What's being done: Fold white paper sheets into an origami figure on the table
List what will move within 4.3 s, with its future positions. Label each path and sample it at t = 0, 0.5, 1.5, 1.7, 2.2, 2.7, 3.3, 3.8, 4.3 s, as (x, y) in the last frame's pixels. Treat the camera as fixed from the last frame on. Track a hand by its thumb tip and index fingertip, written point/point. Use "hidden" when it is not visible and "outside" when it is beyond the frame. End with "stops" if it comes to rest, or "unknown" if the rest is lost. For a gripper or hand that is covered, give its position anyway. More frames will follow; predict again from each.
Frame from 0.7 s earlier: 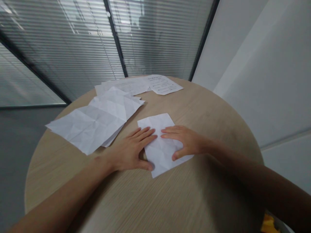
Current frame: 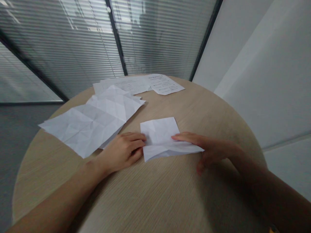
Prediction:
white origami paper sheet: (162, 138) (162, 134) (164, 130) (164, 127) (162, 132) (158, 127) (163, 120) (161, 125) (155, 133)
left hand: (143, 148)/(147, 150) (147, 140)/(152, 127) (153, 147)/(151, 125) (151, 151)/(166, 146) (159, 154)/(161, 145) (156, 144)/(153, 148) (148, 133)/(147, 139) (142, 125)/(142, 135) (159, 153)/(160, 148)
right hand: (194, 174)/(173, 140) (174, 135)/(172, 115) (175, 138)/(178, 111) (178, 135)/(177, 115) (180, 146)/(175, 146) unknown

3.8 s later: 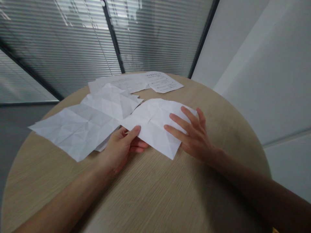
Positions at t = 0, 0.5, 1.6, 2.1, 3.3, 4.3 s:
white origami paper sheet: (159, 125) (153, 133) (157, 136) (160, 136) (164, 135) (163, 135)
left hand: (139, 125)/(140, 135) (158, 154)/(158, 149) (140, 158)/(156, 148) (154, 147)/(154, 145) (167, 155)/(161, 142) (152, 141)/(142, 141)

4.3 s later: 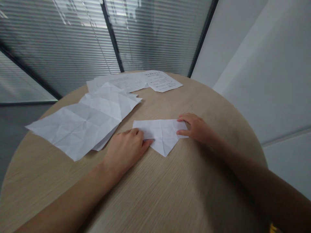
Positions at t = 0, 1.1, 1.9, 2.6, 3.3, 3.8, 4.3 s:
left hand: (151, 140)/(140, 141) (151, 140)/(148, 137) (154, 146)/(148, 118) (148, 137)/(146, 141) (147, 137)/(152, 129) (149, 145)/(156, 141) (162, 146)/(157, 136)
right hand: (178, 131)/(178, 125) (177, 131)/(180, 125) (181, 116)/(181, 118) (187, 137)/(182, 138) (179, 133)/(180, 131) (179, 140)/(167, 138) (182, 131)/(180, 135)

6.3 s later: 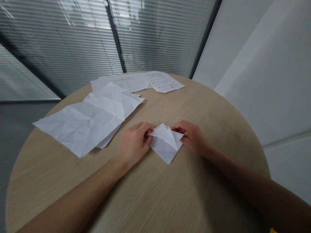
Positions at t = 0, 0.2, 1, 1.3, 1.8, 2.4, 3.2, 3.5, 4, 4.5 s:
white origami paper sheet: (166, 142) (165, 143) (165, 144) (165, 144) (166, 143) (161, 131) (169, 140) stops
left hand: (147, 137)/(153, 133) (145, 139)/(155, 140) (156, 151)/(159, 152) (160, 153)/(164, 144) (167, 164)/(172, 150) (157, 131)/(157, 134) (163, 161)/(164, 146) (166, 158)/(167, 146) (167, 162)/(168, 153) (165, 159)/(168, 148)
right hand: (179, 136)/(172, 133) (180, 139)/(170, 140) (173, 154)/(166, 157) (176, 158)/(169, 158) (177, 158)/(170, 141) (170, 136)/(178, 112) (170, 140)/(166, 128) (173, 150)/(170, 144) (173, 149)/(174, 145) (172, 154)/(170, 139)

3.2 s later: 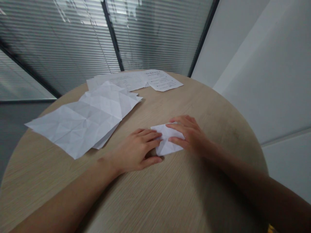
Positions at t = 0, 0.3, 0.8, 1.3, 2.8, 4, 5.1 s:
left hand: (162, 161)/(163, 146) (165, 157)/(166, 145) (165, 162)/(167, 153) (164, 158)/(167, 148) (154, 139)/(156, 133) (149, 137)/(153, 137) (165, 153)/(151, 140)
right hand: (169, 139)/(165, 128) (171, 149)/(169, 143) (172, 148)/(173, 144) (171, 154)/(169, 139) (174, 135)/(169, 127) (171, 136)/(172, 135) (164, 149)/(163, 134)

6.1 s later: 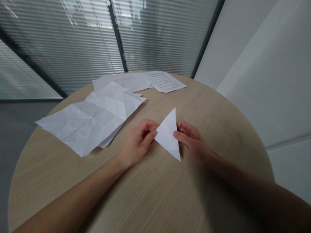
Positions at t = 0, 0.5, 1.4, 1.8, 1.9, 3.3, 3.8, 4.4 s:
white origami paper sheet: (169, 134) (169, 137) (165, 139) (163, 134) (164, 136) (165, 146) (166, 146) (167, 141)
left hand: (157, 132)/(159, 129) (171, 148)/(168, 127) (157, 138)/(164, 125) (158, 140)/(164, 133) (161, 144)/(165, 135) (156, 142)/(160, 143) (164, 151)/(158, 144) (160, 137)/(160, 136)
right hand: (170, 135)/(172, 134) (166, 146)/(166, 131) (172, 139)/(171, 132) (170, 140)/(169, 135) (170, 143)/(169, 136) (173, 140)/(168, 140) (166, 152)/(163, 141) (165, 146)/(166, 143)

